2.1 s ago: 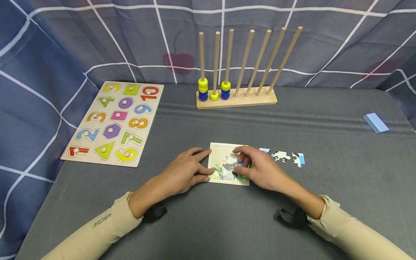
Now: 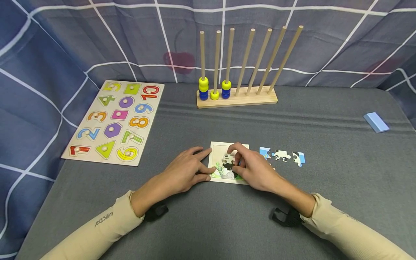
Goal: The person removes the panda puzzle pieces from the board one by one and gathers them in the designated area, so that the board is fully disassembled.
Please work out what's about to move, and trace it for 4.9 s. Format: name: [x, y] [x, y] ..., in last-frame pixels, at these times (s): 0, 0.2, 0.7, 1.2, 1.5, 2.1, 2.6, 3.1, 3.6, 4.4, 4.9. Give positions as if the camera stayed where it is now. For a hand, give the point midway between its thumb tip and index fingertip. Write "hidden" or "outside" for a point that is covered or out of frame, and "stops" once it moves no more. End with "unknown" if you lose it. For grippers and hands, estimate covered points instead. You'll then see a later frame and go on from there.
black and white panda face puzzle piece: [228, 161] [228, 160] [238, 164] [261, 169] [273, 171] [281, 170] stops
right hand: [229, 162] [229, 162] [239, 165] [263, 170] [276, 171] [284, 172] [285, 171] [284, 173] [285, 173] [245, 169] [237, 167]

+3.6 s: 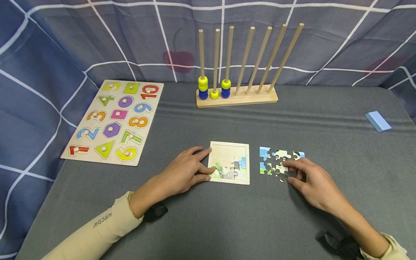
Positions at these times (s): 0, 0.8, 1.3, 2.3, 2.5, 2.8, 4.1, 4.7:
blue and black edge puzzle piece: [240, 163] [240, 163] [240, 163] [240, 164] [239, 163] [239, 163] [266, 167] [290, 171]
right hand: [285, 172] [244, 169] [236, 167] [237, 167] [238, 165] [238, 165] [267, 169] [290, 173]

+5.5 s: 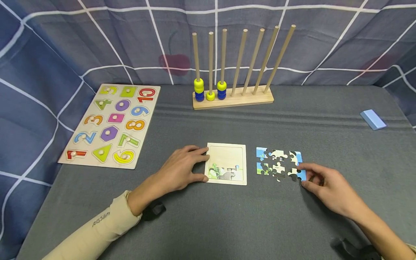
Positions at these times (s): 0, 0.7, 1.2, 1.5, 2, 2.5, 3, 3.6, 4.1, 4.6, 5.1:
right hand: [300, 176] [299, 177] [297, 174] [283, 172] [242, 170] [218, 168] [214, 173] [213, 174] [213, 174] [213, 171] [213, 168]

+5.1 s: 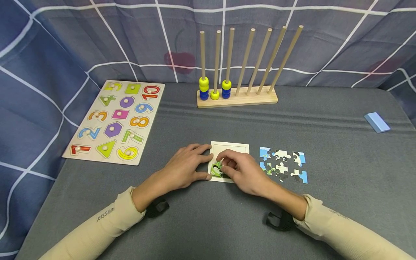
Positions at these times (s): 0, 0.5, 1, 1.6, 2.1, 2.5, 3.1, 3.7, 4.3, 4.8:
green corner puzzle piece with panda foot: [217, 170] [227, 175] [251, 180] [264, 186] stops
right hand: [217, 167] [230, 172] [254, 176] [268, 185] [267, 183] [265, 187] [265, 188] [253, 181] [231, 175] [230, 177]

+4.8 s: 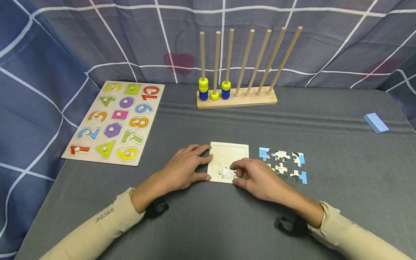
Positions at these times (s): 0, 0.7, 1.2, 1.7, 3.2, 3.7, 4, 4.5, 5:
black and green panda body puzzle piece: [228, 174] [228, 174] [228, 175] [228, 175] [267, 181] [283, 191] stops
right hand: [230, 178] [231, 177] [232, 177] [232, 176] [274, 182] [290, 191] [289, 191] [286, 192] [285, 192]

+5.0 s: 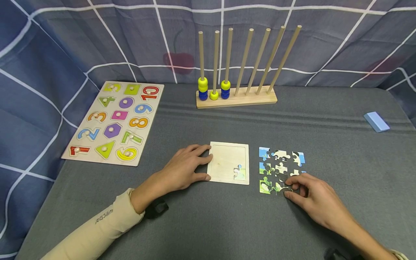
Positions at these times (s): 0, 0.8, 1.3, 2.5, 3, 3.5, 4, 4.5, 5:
green grass corner puzzle piece: [240, 173] [240, 173] [240, 173] [240, 174] [240, 174] [240, 175] [250, 174] [283, 184] [301, 194]
right hand: [285, 192] [259, 184] [237, 175] [239, 175] [241, 174] [241, 175] [252, 173] [286, 180] [304, 190]

